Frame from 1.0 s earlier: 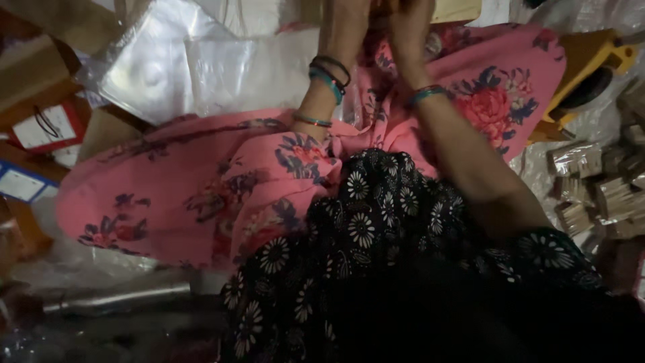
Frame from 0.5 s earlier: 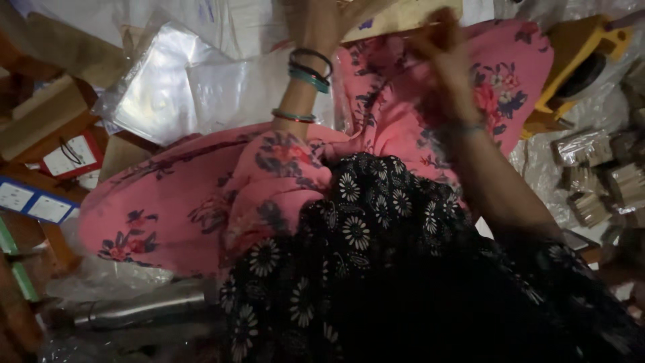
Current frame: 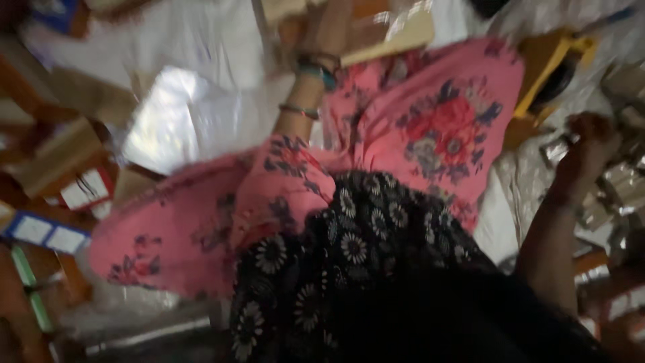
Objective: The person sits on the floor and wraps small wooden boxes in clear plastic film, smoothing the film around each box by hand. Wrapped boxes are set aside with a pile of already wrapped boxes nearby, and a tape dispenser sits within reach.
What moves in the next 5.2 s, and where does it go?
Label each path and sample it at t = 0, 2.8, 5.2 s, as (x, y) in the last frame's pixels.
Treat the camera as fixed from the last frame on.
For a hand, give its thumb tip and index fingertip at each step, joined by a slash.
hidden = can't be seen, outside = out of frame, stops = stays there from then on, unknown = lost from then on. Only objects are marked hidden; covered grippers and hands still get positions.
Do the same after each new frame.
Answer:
small wooden box in clear plastic film: (367, 20) hidden outside

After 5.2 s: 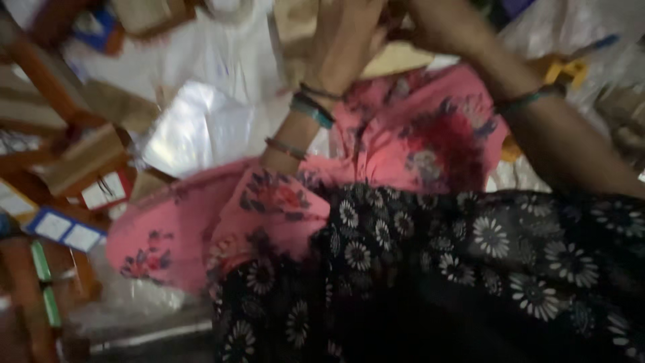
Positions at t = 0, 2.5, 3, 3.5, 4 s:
small wooden box in clear plastic film: (393, 14) (363, 27) (376, 17) stops
left hand: (389, 26)/(377, 7) (357, 27)/(352, 12) (368, 19)/outside (385, 15)/(379, 1) (380, 3)/outside

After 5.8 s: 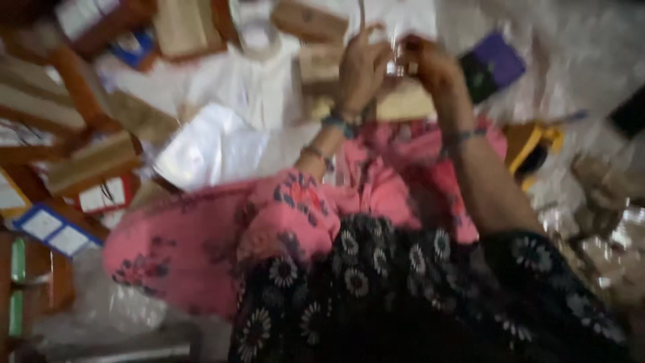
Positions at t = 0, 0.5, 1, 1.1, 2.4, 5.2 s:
small wooden box in clear plastic film: (397, 63) (390, 66) (384, 70) (384, 66) (385, 91) hidden

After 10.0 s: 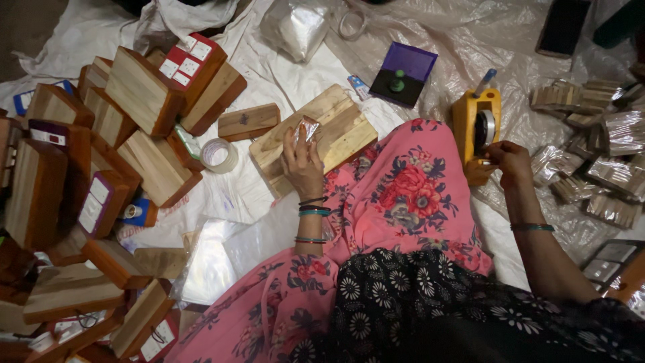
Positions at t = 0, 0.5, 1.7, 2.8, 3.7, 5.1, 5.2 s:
small wooden box in clear plastic film: (307, 129) (307, 132) (307, 131) (318, 126) (317, 122) stops
left hand: (313, 143)/(302, 127) (313, 147)/(301, 129) (314, 145)/(302, 128) (328, 140)/(315, 123) (321, 139)/(289, 124) (321, 134)/(314, 121) (321, 134)/(313, 120)
right hand: (488, 145)/(485, 145) (492, 146)/(488, 147) (505, 156)/(501, 158) (494, 177)/(489, 178) (330, 125)/(325, 122) (329, 129)/(332, 116) (330, 132)/(336, 118)

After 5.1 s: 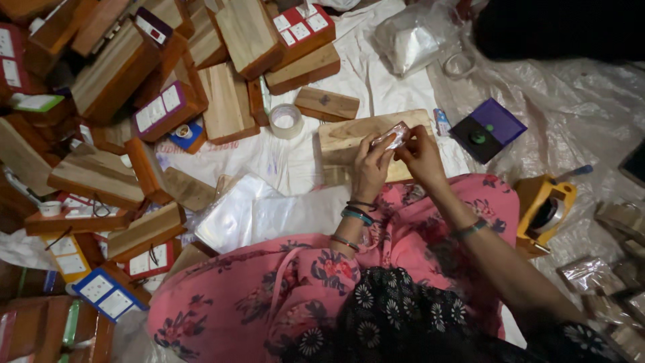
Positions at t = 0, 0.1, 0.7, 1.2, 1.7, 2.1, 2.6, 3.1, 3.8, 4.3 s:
left hand: (391, 150)/(392, 135) (391, 150)/(391, 134) (389, 152)/(389, 137) (399, 148)/(398, 126) (410, 157)/(400, 130) (403, 149)/(400, 130) (401, 150)/(399, 123) (401, 152)/(396, 124) (403, 150)/(401, 126) (403, 152)/(400, 128)
right hand: (397, 149)/(407, 139) (397, 152)/(409, 143) (376, 193)/(389, 184) (378, 198)/(380, 199) (380, 196)/(378, 194) (380, 196)/(379, 195) (383, 195)/(382, 196) (383, 194)/(382, 199) (382, 193)/(382, 197) (439, 194)/(436, 188)

